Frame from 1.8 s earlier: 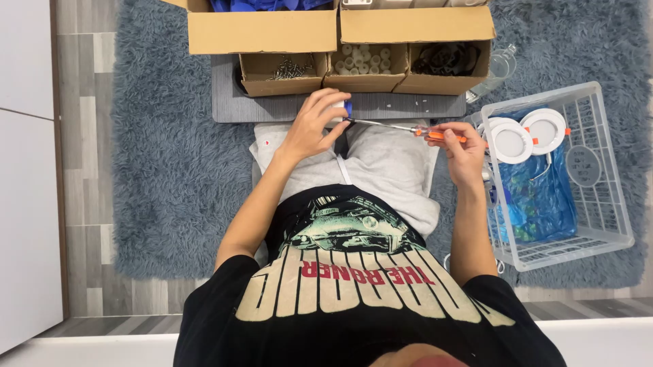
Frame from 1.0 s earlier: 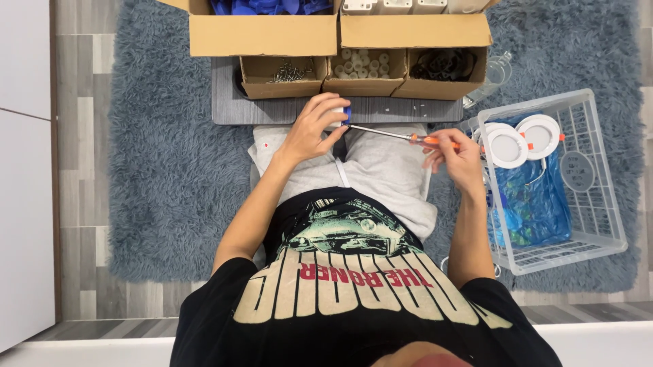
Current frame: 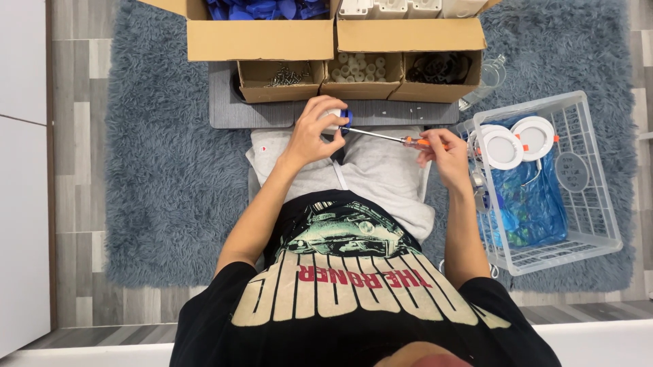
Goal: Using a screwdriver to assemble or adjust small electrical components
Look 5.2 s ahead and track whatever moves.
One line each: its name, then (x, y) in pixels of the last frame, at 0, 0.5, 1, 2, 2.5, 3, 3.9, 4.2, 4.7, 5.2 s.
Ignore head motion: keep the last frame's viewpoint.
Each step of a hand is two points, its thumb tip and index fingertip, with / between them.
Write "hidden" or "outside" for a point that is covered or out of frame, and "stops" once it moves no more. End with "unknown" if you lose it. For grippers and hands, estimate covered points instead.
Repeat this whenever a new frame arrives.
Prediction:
left hand: (340, 131)/(347, 122) (341, 129)/(344, 123) (351, 123)/(356, 120) (347, 134)/(348, 104) (347, 139)/(350, 123) (352, 135)/(349, 127) stops
right hand: (433, 132)/(424, 133) (424, 143)/(431, 133) (437, 148)/(440, 144) (445, 146)/(444, 135) (449, 144)/(444, 138) (449, 144)/(444, 138) (432, 140)/(428, 136) (428, 145)/(429, 136) (430, 143)/(431, 136) (435, 139)/(430, 135)

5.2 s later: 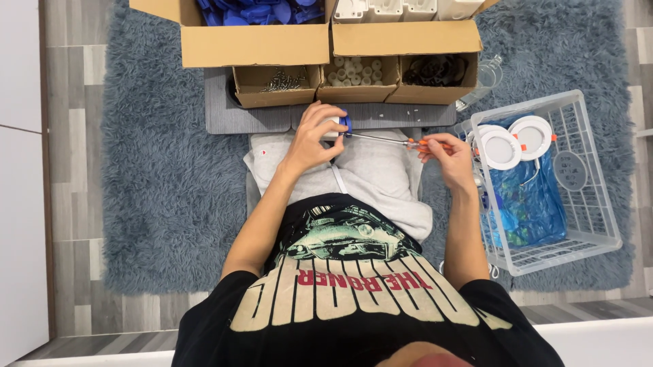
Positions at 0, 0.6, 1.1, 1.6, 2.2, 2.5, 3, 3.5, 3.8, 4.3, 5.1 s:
orange-handled screwdriver: (409, 143) (414, 145) (358, 177) (351, 183) (351, 184) (351, 184) (351, 184) (351, 184) (347, 188) (364, 177) (357, 187)
blue and black socket cover: (346, 125) (348, 120) (348, 120) (341, 124) (341, 144) (347, 160) (300, 147) (289, 144) (291, 152) (293, 159) (290, 161)
thin black rubber gasket: hidden hidden hidden hidden (351, 144) (357, 161) (444, 93) hidden hidden hidden hidden
left hand: (342, 137)/(346, 130) (335, 122)/(339, 122) (320, 100)/(321, 101) (338, 143)/(346, 126) (349, 160)/(348, 136) (357, 180)/(350, 156) (310, 163)/(289, 139) (277, 149)/(281, 129) (273, 147)/(294, 136) (302, 152)/(304, 148) (300, 146)/(300, 157)
right hand: (430, 138)/(425, 134) (439, 145)/(432, 140) (373, 180)/(370, 172) (366, 188)/(362, 179) (375, 144)/(370, 136) (357, 146)/(353, 142) (462, 99)/(459, 89) (397, 142)/(399, 133) (354, 194)/(351, 183) (371, 186)/(366, 175) (362, 190)/(356, 189)

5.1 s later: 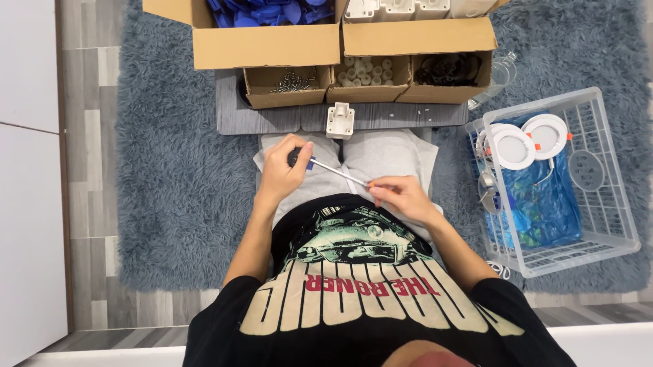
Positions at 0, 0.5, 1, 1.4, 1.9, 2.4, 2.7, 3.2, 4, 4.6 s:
blue and black socket cover: (300, 159) (299, 155) (296, 154) (294, 152) (296, 152) (299, 145) (301, 145) (301, 145) (297, 146) (275, 148)
left hand: (310, 144)/(310, 155) (310, 140)/(308, 152) (309, 140)/(305, 153) (307, 138)/(303, 151) (310, 137)/(307, 151) (312, 132)/(309, 146) (316, 130)/(311, 141) (316, 131)/(312, 146) (310, 128)/(305, 145) (297, 150)/(285, 140)
right hand: (373, 189)/(366, 187) (365, 191)/(355, 201) (365, 190)/(354, 197) (361, 192)/(357, 184) (363, 197)/(361, 186) (367, 194)/(366, 181) (368, 193)/(363, 189) (361, 197)/(358, 187) (365, 193)/(352, 201) (365, 197)/(363, 183)

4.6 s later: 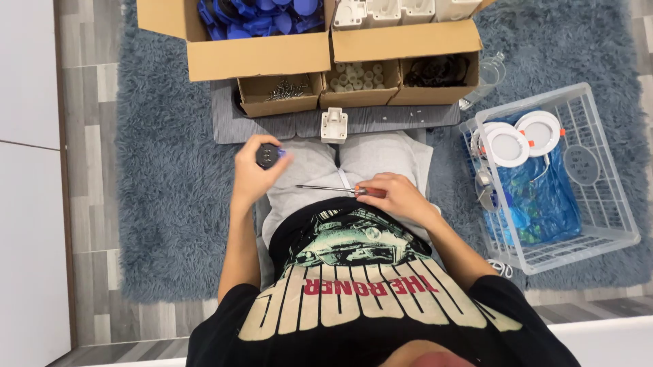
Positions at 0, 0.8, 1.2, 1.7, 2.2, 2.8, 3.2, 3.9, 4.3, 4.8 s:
orange-handled screwdriver: (354, 191) (354, 175) stops
blue and black socket cover: (269, 155) (346, 179) (338, 187) (337, 185) (340, 168) (337, 169) (344, 174) (344, 174) (341, 172) (341, 178)
left hand: (291, 156)/(279, 147) (343, 161)/(361, 167) (329, 165)/(347, 184) (330, 161)/(347, 173) (347, 179)/(341, 154) (339, 176)/(341, 152) (350, 188)/(346, 157) (349, 189)/(347, 161) (347, 181)/(344, 159) (346, 190)/(347, 167)
right hand: (361, 200)/(358, 186) (336, 192)/(344, 156) (358, 194)/(344, 172) (330, 201)/(338, 168) (346, 181)/(351, 151) (346, 185)/(345, 167) (349, 178)/(349, 158) (351, 178)/(349, 157) (349, 185)/(343, 171) (347, 187)/(348, 160)

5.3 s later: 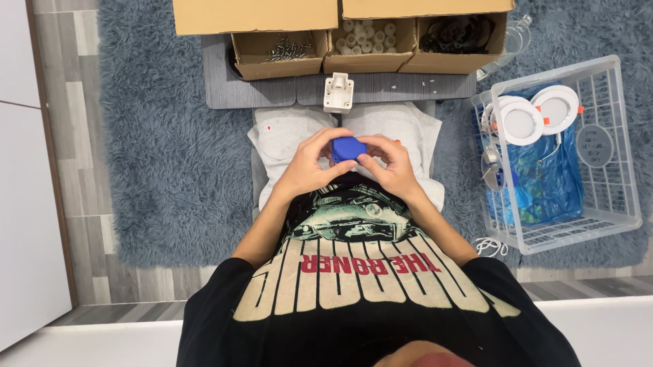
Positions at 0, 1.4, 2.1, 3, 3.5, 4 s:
blue and black socket cover: (347, 150) (339, 141) (339, 142) (344, 143) (340, 138) (339, 140)
left hand: (355, 165)/(352, 131) (330, 142)/(340, 125) (332, 144)/(342, 125) (348, 160)/(344, 130) (343, 153)/(337, 124) (337, 146)/(333, 123)
right hand: (358, 154)/(355, 138) (440, 356)/(411, 358) (414, 348)/(423, 342) (433, 353)/outside (446, 254)/(460, 262) outside

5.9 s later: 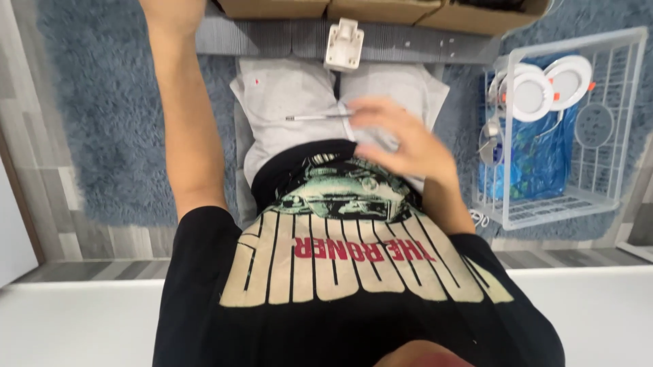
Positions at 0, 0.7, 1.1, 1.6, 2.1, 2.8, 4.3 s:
white plastic socket housing: (344, 46) (352, 44) (358, 48) (357, 46) (362, 38) (359, 45) (357, 45)
left hand: (261, 4)/outside (369, 73)/(344, 15) (374, 71)/(357, 11) (377, 67)/(362, 10) (374, 68)/(357, 17) stops
right hand: (354, 149)/(347, 124) (409, 65)/(415, 49) (408, 53)/(411, 56) (414, 52)/(407, 55) (417, 47)/(414, 47) (373, 33)/(369, 26) (374, 29)/(368, 30)

